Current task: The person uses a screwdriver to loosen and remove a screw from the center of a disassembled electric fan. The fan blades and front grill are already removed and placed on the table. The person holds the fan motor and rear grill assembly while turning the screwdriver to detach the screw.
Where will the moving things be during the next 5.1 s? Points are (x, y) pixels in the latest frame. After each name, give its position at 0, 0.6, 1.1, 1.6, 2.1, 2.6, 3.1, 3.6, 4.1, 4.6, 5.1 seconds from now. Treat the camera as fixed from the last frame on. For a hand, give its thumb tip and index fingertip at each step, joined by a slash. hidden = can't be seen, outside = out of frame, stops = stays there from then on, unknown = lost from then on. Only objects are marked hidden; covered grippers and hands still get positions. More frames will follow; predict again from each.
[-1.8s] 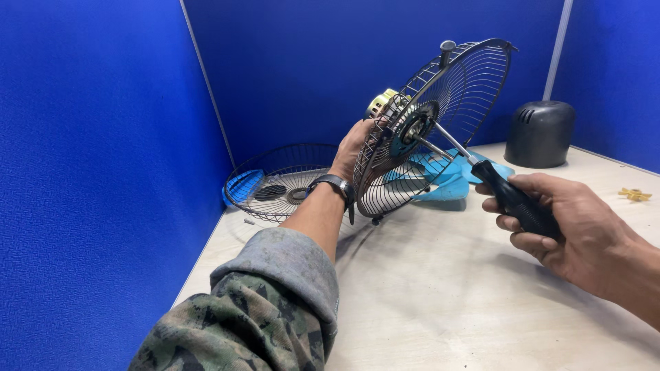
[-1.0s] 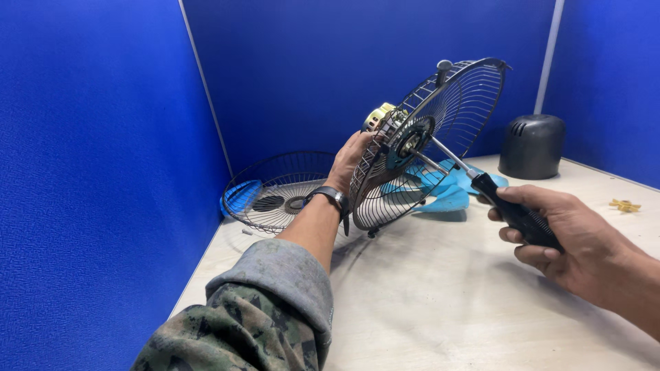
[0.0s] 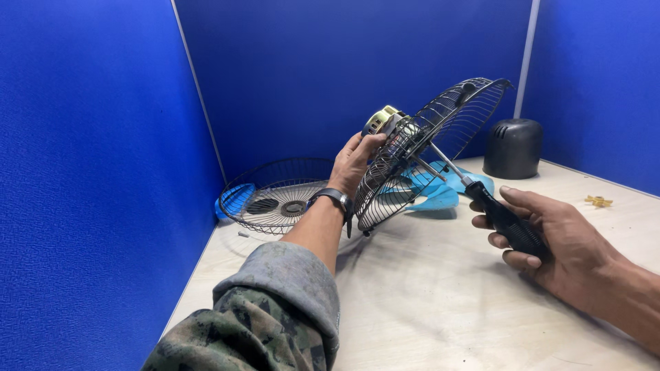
right hand: (505, 194)/(489, 217) (508, 190)/(489, 212) (499, 189)/(493, 214) (501, 190)/(490, 209) (500, 190)/(484, 206) (504, 185)/(483, 207) (501, 200)/(485, 216) (495, 195)/(485, 218) (501, 191)/(490, 206) (506, 193)/(487, 214) (519, 186)/(495, 212)

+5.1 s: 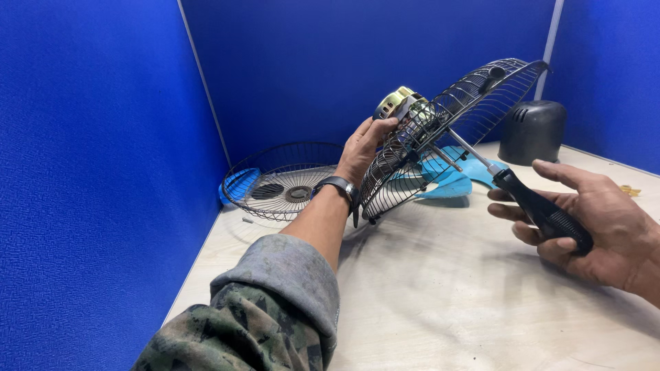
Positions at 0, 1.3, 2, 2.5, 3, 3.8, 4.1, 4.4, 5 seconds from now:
metal fan motor with shaft: (406, 112) (404, 113) (404, 112) (407, 113) (407, 121) (402, 125) (385, 126) (381, 127) (395, 112)
black wire rear fan grill: (440, 131) (440, 130) (441, 130) (450, 132) (466, 141) (467, 144) (467, 149) (463, 153) (455, 166)
left hand: (390, 122)/(396, 123) (388, 122)/(394, 123) (390, 121)/(395, 122) (394, 122)/(398, 122) (393, 125)/(396, 127) (390, 122)/(391, 128) (374, 122)/(377, 126) (374, 120)/(369, 125) (396, 109)/(380, 103)
right hand: (541, 174)/(513, 202) (531, 177)/(515, 193) (530, 177)/(511, 195) (531, 173)/(508, 198) (532, 175)/(525, 194) (526, 175)/(517, 190) (524, 178)/(514, 189) (523, 182)/(515, 193) (521, 187)/(514, 202)

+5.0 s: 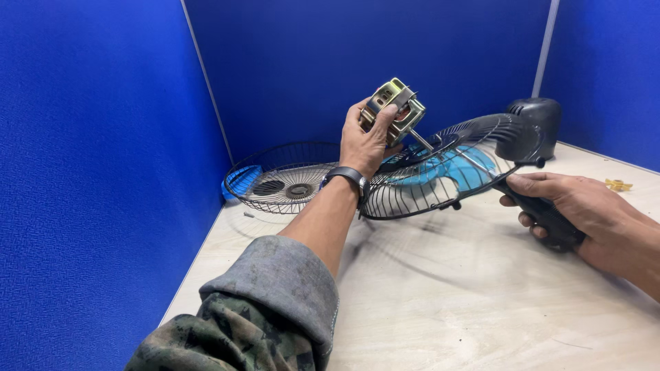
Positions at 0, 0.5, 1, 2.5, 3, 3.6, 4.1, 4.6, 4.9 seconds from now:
black-handled screwdriver: (513, 192) (509, 196) (506, 199) (498, 204) (494, 208) (497, 216) stops
metal fan motor with shaft: (392, 109) (394, 110) (387, 113) (316, 217) (310, 280) (318, 279) (322, 270) (315, 284) (315, 284)
black wire rear fan grill: (452, 163) (442, 175) (439, 177) (434, 184) (431, 187) (430, 191) (430, 193) (428, 191) (434, 188)
left hand: (392, 106)/(377, 100) (400, 111)/(373, 96) (394, 118)/(366, 100) (321, 175)/(302, 185) (320, 216)/(297, 223) (325, 221)/(304, 225) (317, 213)/(288, 220) (329, 188)/(286, 186) (397, 188)/(379, 193)
right hand: (516, 184)/(510, 198) (526, 190)/(517, 206) (519, 194)/(511, 210) (515, 199)/(498, 218) (511, 202)/(495, 220) (509, 208)/(491, 224) (511, 209)/(492, 220) (503, 207)/(487, 220) (502, 207)/(486, 222)

